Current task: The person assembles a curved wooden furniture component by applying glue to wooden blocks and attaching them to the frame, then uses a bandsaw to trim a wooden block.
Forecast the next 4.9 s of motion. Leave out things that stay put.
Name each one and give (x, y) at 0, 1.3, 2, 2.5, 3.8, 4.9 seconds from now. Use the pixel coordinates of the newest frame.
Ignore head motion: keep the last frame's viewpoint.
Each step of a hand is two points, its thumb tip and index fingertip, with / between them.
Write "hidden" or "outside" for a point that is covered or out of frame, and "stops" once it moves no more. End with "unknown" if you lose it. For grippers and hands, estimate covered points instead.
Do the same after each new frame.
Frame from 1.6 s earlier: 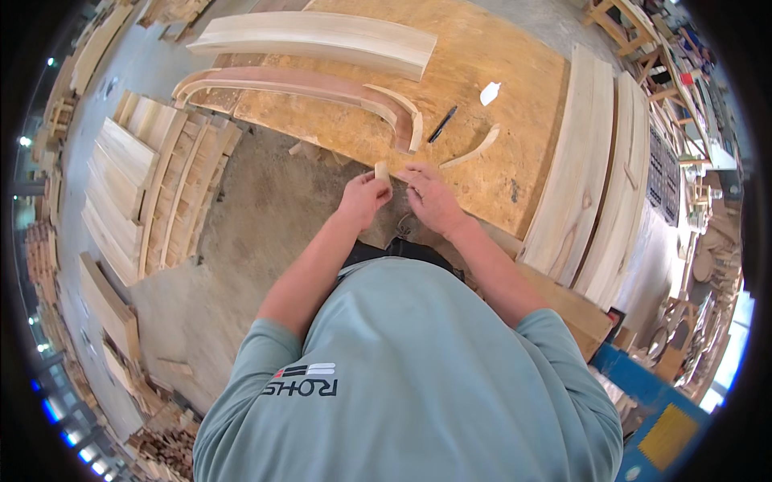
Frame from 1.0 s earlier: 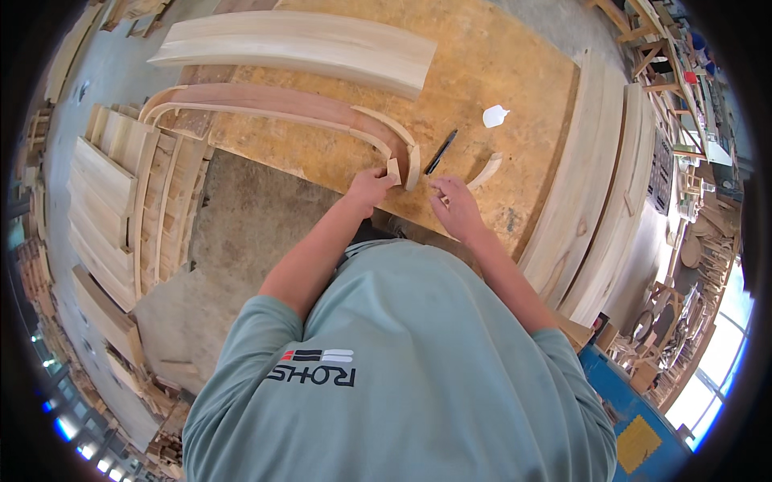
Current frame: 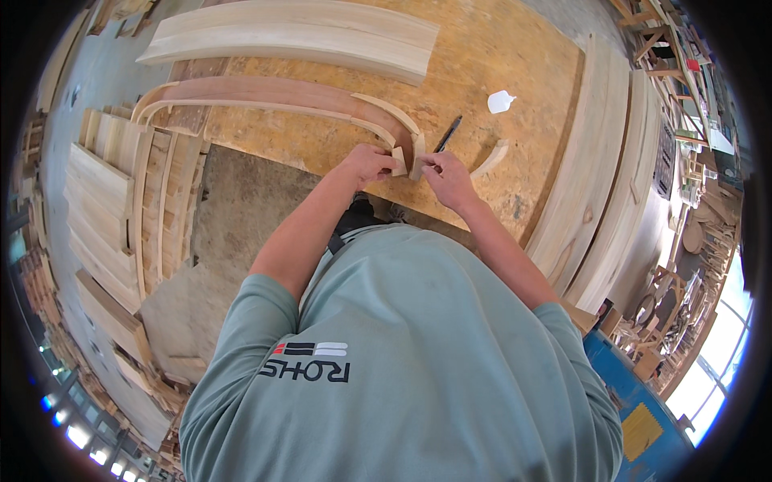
small thin wooden block: (398, 161) (395, 162) (395, 162) (399, 162) (395, 189) (396, 161)
left hand: (398, 163)/(397, 160) (395, 163)/(395, 160) (395, 163)/(395, 160) (398, 163)/(399, 162) (387, 193)/(394, 186) (395, 160)/(397, 159)
right hand: (426, 168)/(423, 160) (437, 189)/(439, 181) (437, 190)/(437, 183) (439, 184)/(440, 177) (403, 203)/(405, 189) (424, 175)/(428, 169)

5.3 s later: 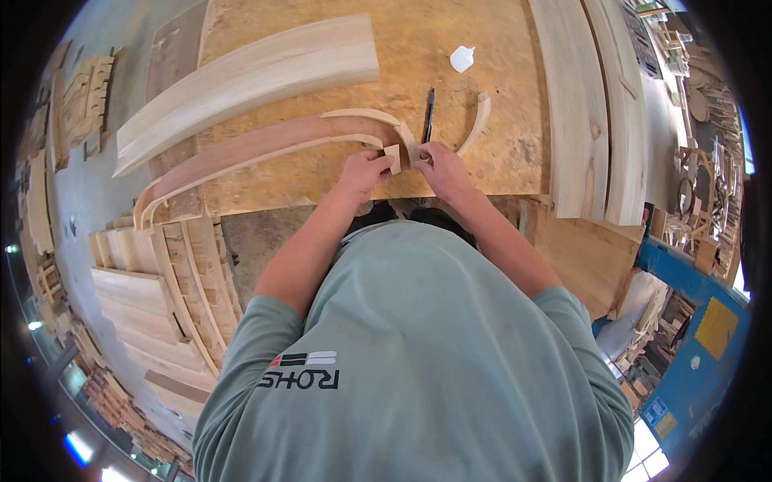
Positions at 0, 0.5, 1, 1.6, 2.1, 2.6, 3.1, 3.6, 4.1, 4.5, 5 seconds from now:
small thin wooden block: (392, 159) (394, 160) (413, 227) (488, 287) (480, 359) (485, 402) (536, 408) hidden hidden hidden hidden
thick rectangular wooden block: hidden hidden hidden hidden (557, 408) (557, 408) (557, 408) (558, 410) (545, 403) (482, 374) (413, 259)
left hand: (391, 157)/(394, 156) (393, 158)/(394, 156) (416, 240)/(408, 224) (486, 286)/(486, 273) (519, 293)/(515, 291) (520, 284)/(515, 274) (515, 314)/(507, 308) (492, 347)/(485, 344) (477, 346)/(475, 349) (473, 350)/(470, 334) (400, 258)/(401, 244)
right hand: (418, 162)/(422, 152) (420, 164)/(425, 153) (422, 231)/(425, 223) (496, 291)/(493, 280) (481, 363)/(477, 360) (485, 404)/(482, 401) (539, 405)/(534, 411) (550, 402)/(547, 404) (534, 399)/(547, 387) (489, 362)/(489, 350) (423, 267)/(416, 254)

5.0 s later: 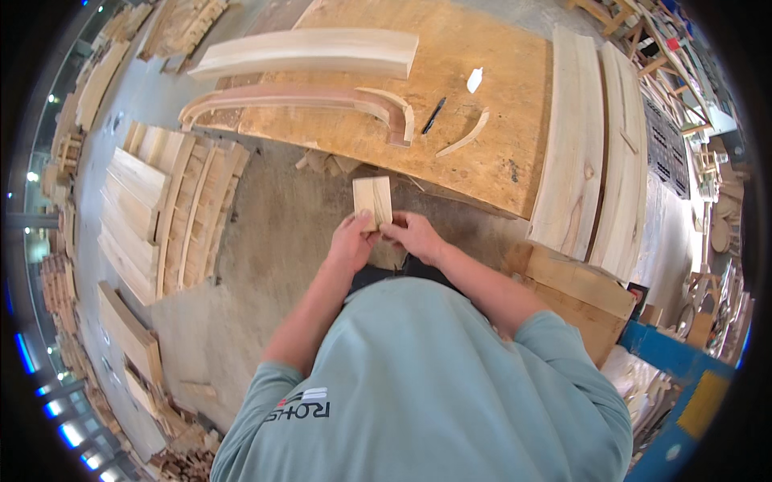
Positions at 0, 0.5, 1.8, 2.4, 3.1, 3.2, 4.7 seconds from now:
thick rectangular wooden block: (373, 201) (384, 141) (388, 134) (389, 136) (391, 141) (391, 142) (282, 100)
long curved reddish wooden frame: (299, 95) (299, 95) (299, 95) (299, 95) (299, 95) (299, 95) (267, 85)
left hand: (363, 210)/(371, 205) (378, 147)/(381, 149) (387, 145)/(387, 147) (390, 142)/(389, 146) (390, 145)/(388, 145) (390, 146)/(389, 146) (293, 111)/(293, 105)
right hand: (382, 226)/(382, 220) (392, 170)/(389, 167) (399, 161)/(394, 172) (414, 149)/(421, 159) (434, 134)/(439, 138) (432, 139)/(436, 142) (436, 154)/(443, 159)

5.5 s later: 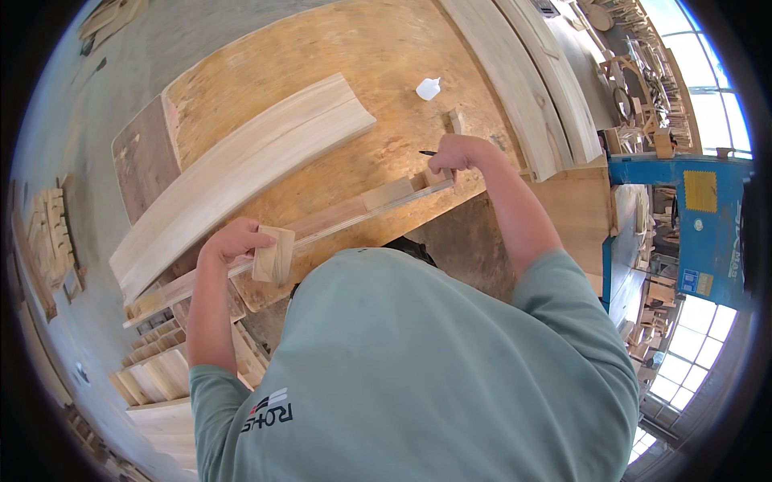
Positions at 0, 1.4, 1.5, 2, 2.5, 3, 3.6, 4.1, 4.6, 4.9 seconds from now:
thick rectangular wooden block: (273, 254) (380, 166) (380, 166) (390, 169) (391, 166) (391, 163) (378, 167) (385, 176) (384, 177) (399, 167)
long curved reddish wooden frame: (316, 225) (328, 241) (333, 238) (351, 218) stops
black pen: (432, 153) (423, 166) (424, 166) (424, 169) (424, 168) (432, 163) (421, 141) (421, 158) stops
left hand: (270, 242)/(269, 243) (373, 150)/(371, 151) (373, 150)/(371, 150) (386, 166)/(386, 161) (402, 175)/(396, 159) (408, 184)/(393, 159) (373, 181)/(366, 156) (380, 182)/(391, 158) (384, 182)/(397, 161) (401, 190)/(388, 168)
right hand: (438, 171)/(450, 175) (404, 154)/(410, 172) (405, 153)/(410, 172) (407, 157)/(413, 175) (412, 153)/(407, 171) (425, 153)/(418, 160) (408, 144)/(408, 149) (411, 153)/(408, 162) (412, 162)/(404, 162) (414, 160)/(406, 161)

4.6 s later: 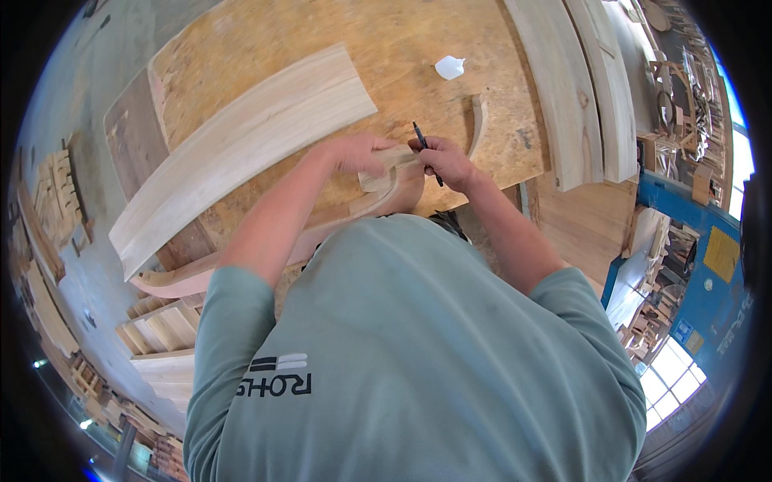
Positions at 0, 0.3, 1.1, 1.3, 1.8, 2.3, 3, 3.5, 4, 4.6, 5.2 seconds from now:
thick rectangular wooden block: (384, 167) (402, 158) (400, 159) (396, 161) (402, 157) (376, 171) (377, 168) (375, 168) (375, 168) (327, 167) (384, 210)
long curved reddish wooden frame: (316, 231) (316, 231) (316, 231) (316, 231) (316, 231) (316, 231) (316, 231) (316, 231) (316, 231) (284, 248) (251, 284)
black pen: (427, 153) (428, 155) (447, 135) (425, 157) (442, 153) (413, 210) (394, 201) (390, 198) (453, 169) (430, 133) (430, 133)
left hand: (381, 177)/(401, 149) (399, 187)/(390, 155) (403, 183)/(384, 161) (402, 182)/(384, 161) (404, 181)/(387, 159) (403, 169)/(383, 153) (404, 169)/(384, 147) (402, 166)/(382, 152) (395, 165)/(387, 154) (316, 164)/(324, 149) (372, 205)/(378, 187)
right hand: (418, 155)/(409, 151) (419, 153)/(411, 150) (435, 146)/(426, 144) (411, 164)/(412, 159) (428, 157)/(429, 153) (409, 212)/(402, 192) (394, 213)/(394, 195) (392, 203)/(395, 193) (447, 171)/(451, 153) (399, 183)/(417, 165) (411, 247)/(444, 200)

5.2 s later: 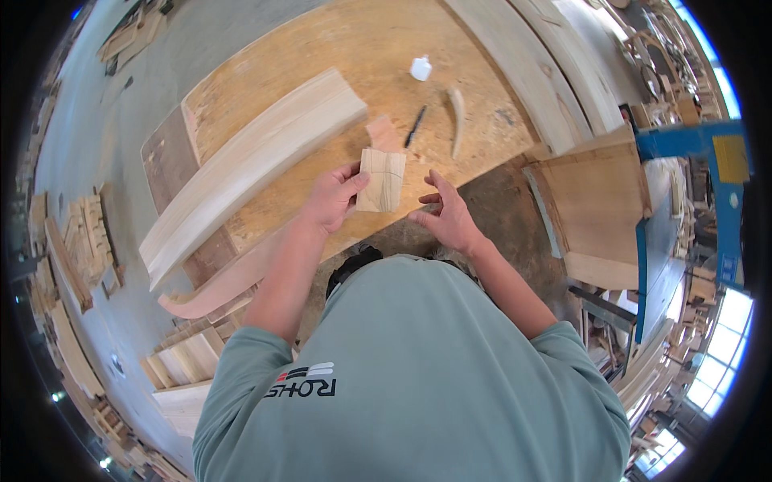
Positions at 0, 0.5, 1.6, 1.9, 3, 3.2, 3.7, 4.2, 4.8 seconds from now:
thick rectangular wooden block: (381, 181) (555, 248) (649, 273) (655, 269) (659, 261) stops
left hand: (368, 172)/(375, 164) (554, 239)/(553, 237) (645, 273)/(651, 266) (651, 270)/(655, 261) (654, 261)/(657, 252) (655, 261)/(658, 252) (657, 260)/(660, 252) stops
right hand: (413, 215)/(437, 170) (544, 273)/(582, 245) (642, 283)/(654, 279) (648, 278)/(659, 273) (654, 270)/(663, 265) unknown

